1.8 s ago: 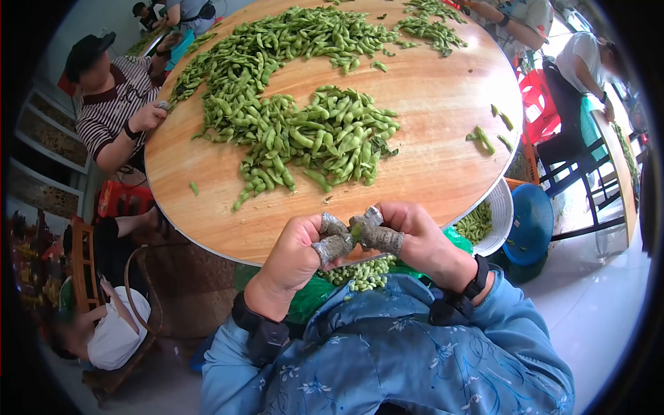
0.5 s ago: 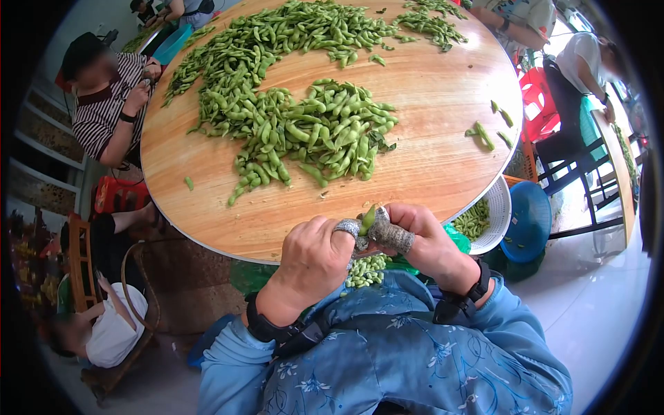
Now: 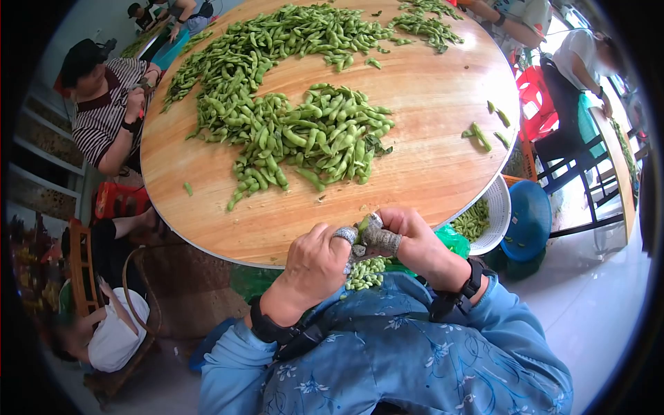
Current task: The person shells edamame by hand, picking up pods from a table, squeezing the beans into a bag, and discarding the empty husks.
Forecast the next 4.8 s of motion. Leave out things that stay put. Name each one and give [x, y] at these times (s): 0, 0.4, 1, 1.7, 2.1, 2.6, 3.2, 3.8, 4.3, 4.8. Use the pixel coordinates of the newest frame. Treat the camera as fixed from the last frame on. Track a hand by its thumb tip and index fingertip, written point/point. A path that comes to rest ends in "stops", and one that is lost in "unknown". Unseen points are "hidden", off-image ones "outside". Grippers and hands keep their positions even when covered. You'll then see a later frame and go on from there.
green edamame pod: [363, 225] [357, 236] [362, 261] hidden hidden hidden hidden hidden hidden hidden
green edamame pod: [310, 176] [310, 176] [310, 176] [309, 189] [347, 221] [350, 215] [359, 222] [358, 219] [357, 225] [362, 226]
left hand: [341, 253]/[347, 241] [344, 241]/[352, 241] [357, 270]/[359, 259] [307, 203]/[302, 190] [342, 249]/[326, 215] [343, 241]/[337, 232] [342, 251]/[342, 240] [352, 240]/[348, 232] [337, 218]/[351, 233] [356, 249]/[359, 244]
right hand: [365, 231]/[357, 235] [365, 247]/[359, 242] [381, 270]/[382, 262] [413, 250]/[409, 241] [355, 221]/[342, 214] [368, 220]/[354, 209] [368, 225]/[358, 230] [366, 227]/[359, 230] [369, 238]/[365, 235] [370, 234]/[361, 236]

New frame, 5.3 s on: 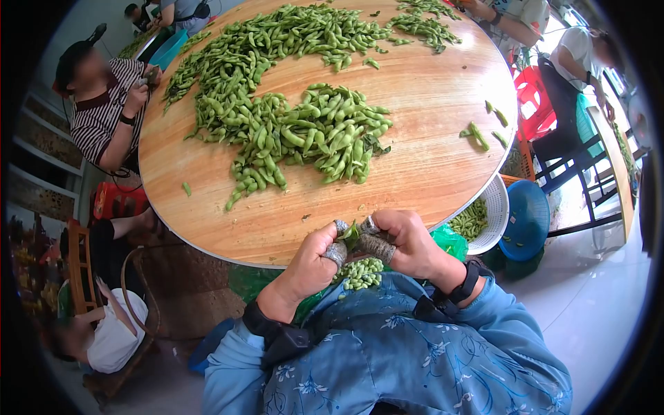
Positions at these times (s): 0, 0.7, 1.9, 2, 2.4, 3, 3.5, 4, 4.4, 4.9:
green edamame pod: [351, 234] [348, 242] [474, 256] hidden hidden hidden hidden hidden hidden hidden
left hand: [353, 242]/[361, 232] [347, 243]/[354, 242] [340, 235]/[346, 226] [337, 191]/[336, 181] [339, 187]/[333, 178] [313, 201]/[322, 201] [353, 235]/[351, 226] [345, 240]/[345, 231] [351, 242]/[352, 232] [353, 223]/[353, 225]
right hand: [362, 244]/[368, 242] [377, 254]/[376, 244] [491, 239]/[493, 232] [491, 236]/[496, 230] [436, 238]/[442, 233] [397, 217]/[386, 204] [382, 221]/[366, 214] [377, 220]/[360, 220] [371, 219]/[359, 223] [363, 221]/[356, 221]

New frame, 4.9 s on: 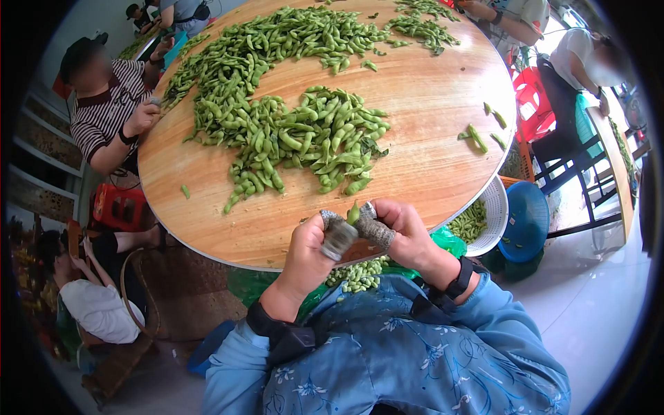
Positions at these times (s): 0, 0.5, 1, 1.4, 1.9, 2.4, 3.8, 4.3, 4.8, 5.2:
green edamame pod: [354, 215] [345, 227] [351, 222] [344, 223] [352, 225] [347, 225] [489, 180] hidden hidden hidden
green edamame pod: [358, 186] [358, 186] [358, 186] [358, 186] [358, 186] [358, 186] [358, 186] [358, 186] [357, 200] [363, 222]
left hand: [350, 227]/[350, 229] [341, 230]/[351, 230] [346, 232]/[348, 213] [343, 233]/[336, 225] [334, 247]/[339, 229] [340, 232]/[346, 232] [317, 243]/[312, 224] [352, 226]/[347, 210] [345, 212]/[350, 208] [352, 233]/[354, 233]
right hand: [360, 225]/[353, 225] [356, 239]/[358, 233] [358, 238]/[356, 236] [363, 225]/[353, 224] [364, 222]/[355, 231] [359, 228]/[350, 227] [502, 176]/[499, 175] [518, 207]/[521, 209] [391, 222]/[380, 208] [374, 229]/[364, 229]

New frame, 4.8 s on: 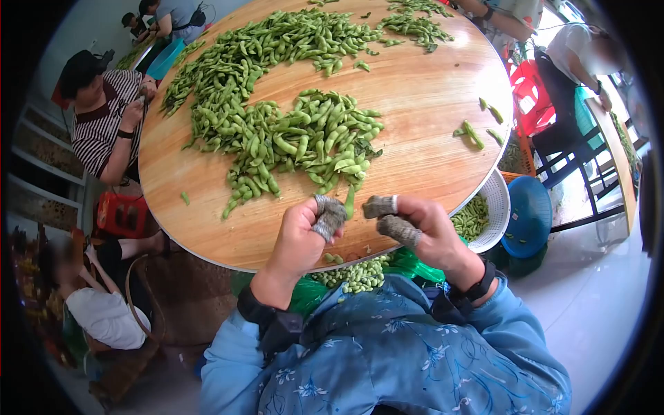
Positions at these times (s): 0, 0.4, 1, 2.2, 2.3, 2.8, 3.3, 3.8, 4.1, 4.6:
green edamame pod: [350, 202] [355, 223] [350, 223] hidden hidden hidden hidden hidden hidden hidden
green edamame pod: hidden hidden hidden hidden hidden [337, 189] [352, 221] [357, 228] [356, 230] [351, 224]
left hand: [338, 214]/[343, 210] [346, 234]/[348, 235] [346, 246]/[344, 228] [363, 169]/[369, 157] [369, 167]/[372, 156] [327, 184]/[319, 168] [332, 240]/[333, 231] [331, 248]/[336, 239] [333, 253]/[338, 243] [345, 236]/[346, 240]
right hand: [383, 223]/[373, 209] [366, 231]/[357, 230] [356, 228]/[349, 231] [482, 224]/[492, 217] [467, 222]/[474, 219] [357, 218]/[347, 195] [366, 221]/[358, 221] [369, 225]/[360, 232] [366, 224]/[359, 231] [365, 225]/[356, 227]

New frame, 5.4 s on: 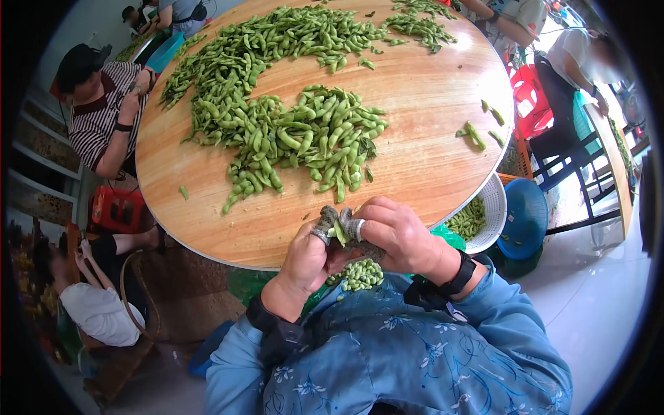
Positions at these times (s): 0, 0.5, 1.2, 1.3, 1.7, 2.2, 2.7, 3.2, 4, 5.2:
green edamame pod: hidden hidden hidden hidden hidden [337, 203] [342, 211] [336, 215] [331, 224] [357, 233]
left hand: [323, 210]/[349, 228] [348, 238]/[357, 228] [299, 195]/[293, 191] [314, 225]/[312, 217] [305, 178]/[303, 170] [328, 215]/[330, 215] [337, 230]/[343, 230] [343, 231]/[336, 234] [338, 225]/[346, 225] [346, 238]/[353, 240]
right hand: [358, 248]/[360, 231] [361, 245]/[362, 236] [499, 217]/[503, 212] [484, 214]/[487, 209] [402, 224]/[394, 215] [354, 207]/[342, 210] [350, 212]/[343, 214] [353, 217]/[342, 220] [356, 239]/[363, 233] [372, 232]/[350, 222]

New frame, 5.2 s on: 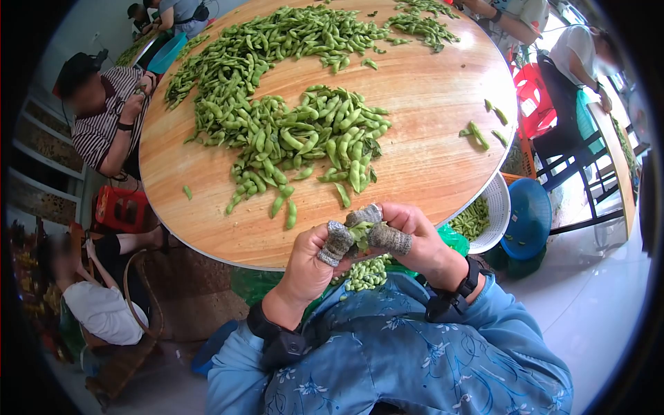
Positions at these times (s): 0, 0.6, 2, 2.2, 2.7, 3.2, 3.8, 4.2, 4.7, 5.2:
green edamame pod: [290, 214] [290, 214] [290, 214] [290, 214] [290, 214] [298, 199] [349, 224] [348, 226] [343, 228] [336, 239]
left hand: [348, 238]/[356, 240] [356, 239]/[357, 245] [317, 251]/[315, 240] [271, 215]/[265, 205] [280, 202]/[273, 195] [298, 208]/[292, 200] [339, 233]/[333, 221] [339, 238]/[335, 230] [335, 236]/[337, 235] [351, 246]/[344, 238]
right hand: [375, 232]/[353, 223] [370, 242]/[354, 226] [531, 206]/[537, 206] [525, 205]/[531, 203] [510, 201]/[513, 199] [502, 194]/[501, 188] [364, 226]/[348, 220] [357, 227]/[346, 226] [356, 232]/[344, 230] [352, 240]/[344, 238]

